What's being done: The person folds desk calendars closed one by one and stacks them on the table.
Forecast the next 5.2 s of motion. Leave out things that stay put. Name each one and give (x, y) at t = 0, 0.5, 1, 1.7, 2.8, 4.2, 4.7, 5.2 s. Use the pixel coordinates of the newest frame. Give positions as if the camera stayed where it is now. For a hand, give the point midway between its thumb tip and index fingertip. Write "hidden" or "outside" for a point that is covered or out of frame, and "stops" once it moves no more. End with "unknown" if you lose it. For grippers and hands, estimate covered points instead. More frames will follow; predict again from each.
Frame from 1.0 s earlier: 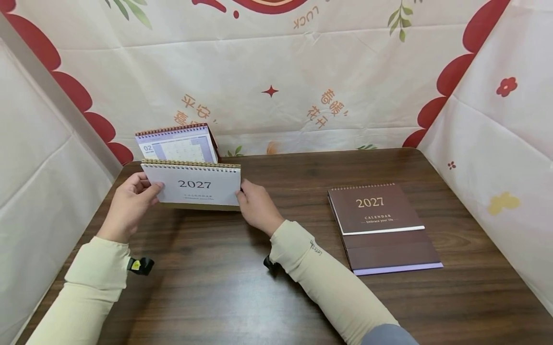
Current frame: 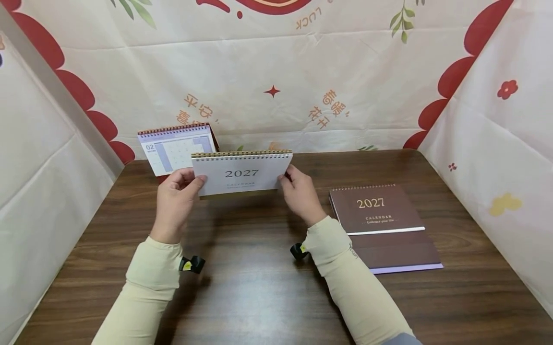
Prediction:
white 2027 desk calendar with gold base: (242, 173) (268, 175) (277, 181) (276, 183) (286, 172) stops
left hand: (213, 174) (238, 176) (246, 182) (244, 181) (254, 181) (251, 176) stops
right hand: (288, 174) (313, 175) (325, 181) (324, 182) (335, 171) (328, 169) stops

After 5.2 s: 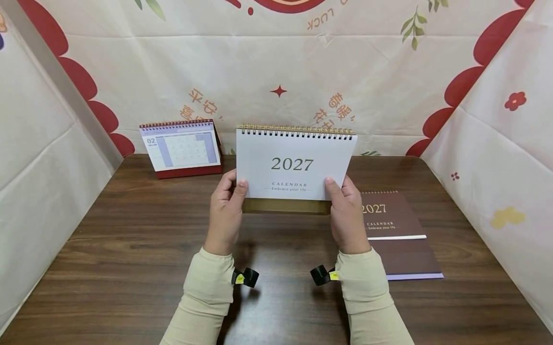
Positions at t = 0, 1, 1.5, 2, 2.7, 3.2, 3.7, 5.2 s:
white 2027 desk calendar with gold base: (292, 169) (292, 168) (290, 169) (289, 170) (288, 171) (283, 180) (283, 197) (278, 212)
left hand: (256, 174) (256, 175) (251, 169) (251, 172) (250, 173) (251, 179) (255, 192) (260, 209)
right hand: (334, 173) (346, 170) (342, 172) (340, 172) (338, 172) (332, 178) (327, 192) (322, 200)

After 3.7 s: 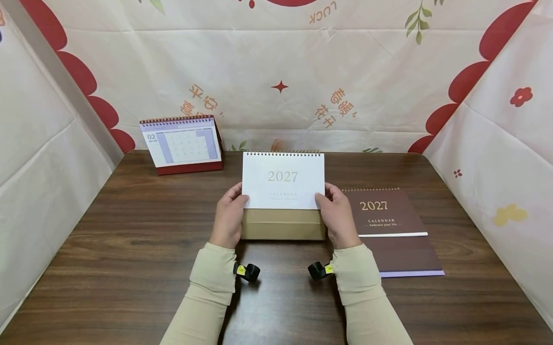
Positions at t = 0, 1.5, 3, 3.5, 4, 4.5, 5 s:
white 2027 desk calendar with gold base: (283, 194) (279, 208) stops
left hand: (256, 189) (261, 206) (285, 203) unknown
right hand: (328, 189) (323, 197) (297, 195) stops

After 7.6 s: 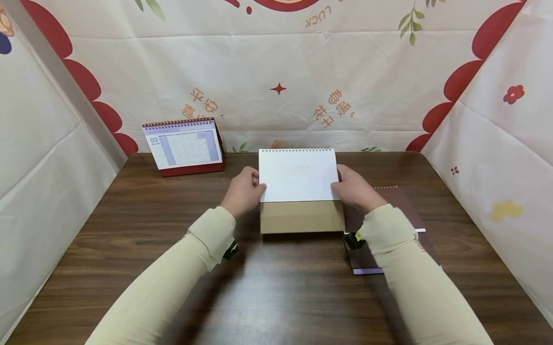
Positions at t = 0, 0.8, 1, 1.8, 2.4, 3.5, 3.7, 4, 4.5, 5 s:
white 2027 desk calendar with gold base: (300, 190) (376, 208) (384, 212) (381, 218) (380, 218) (377, 212) stops
red desk calendar with purple pages: (184, 147) (184, 147) (184, 147) (184, 147) (184, 147) (184, 147) (184, 147) (185, 147) (190, 147) (194, 153)
left hand: (271, 181) (341, 198) (357, 210) (366, 226) (287, 191) (157, 149) (158, 146) (166, 147) (171, 150) (176, 150)
right hand: (344, 175) (415, 191) (424, 195) (417, 204) (413, 194) (281, 154) (265, 148) (249, 153) (244, 147) (234, 155)

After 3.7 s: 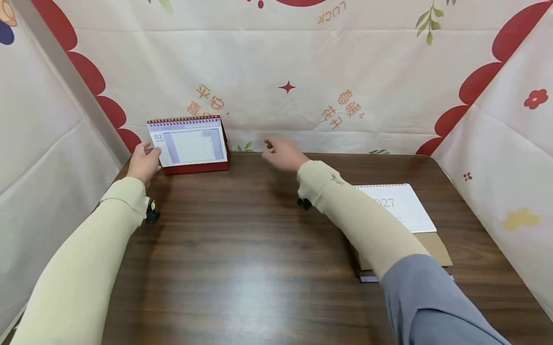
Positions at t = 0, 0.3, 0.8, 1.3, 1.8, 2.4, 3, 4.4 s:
red desk calendar with purple pages: (188, 145) (190, 144) (195, 144) (199, 152) (199, 152) (201, 154) (203, 158) (204, 166)
left hand: (162, 143) (170, 145) (176, 148) (180, 148) (180, 145) (182, 145) (186, 142) (194, 139)
right hand: (271, 148) (255, 153) (250, 146) (240, 155) (242, 159) (242, 163) (238, 172) (229, 189)

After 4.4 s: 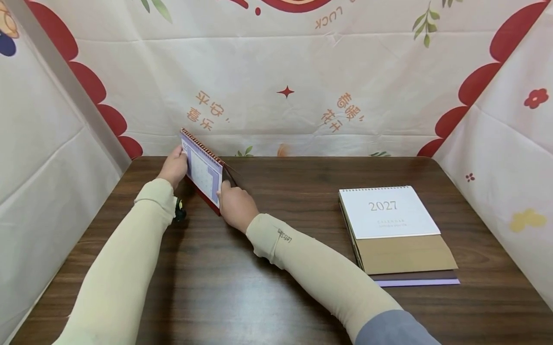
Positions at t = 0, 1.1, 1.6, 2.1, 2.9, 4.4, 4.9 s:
left hand: (194, 145) (191, 137) (194, 137) (196, 138) (198, 141) (193, 85) (180, 137)
right hand: (230, 194) (239, 182) (229, 175) (227, 162) (224, 158) (226, 151) (225, 154)

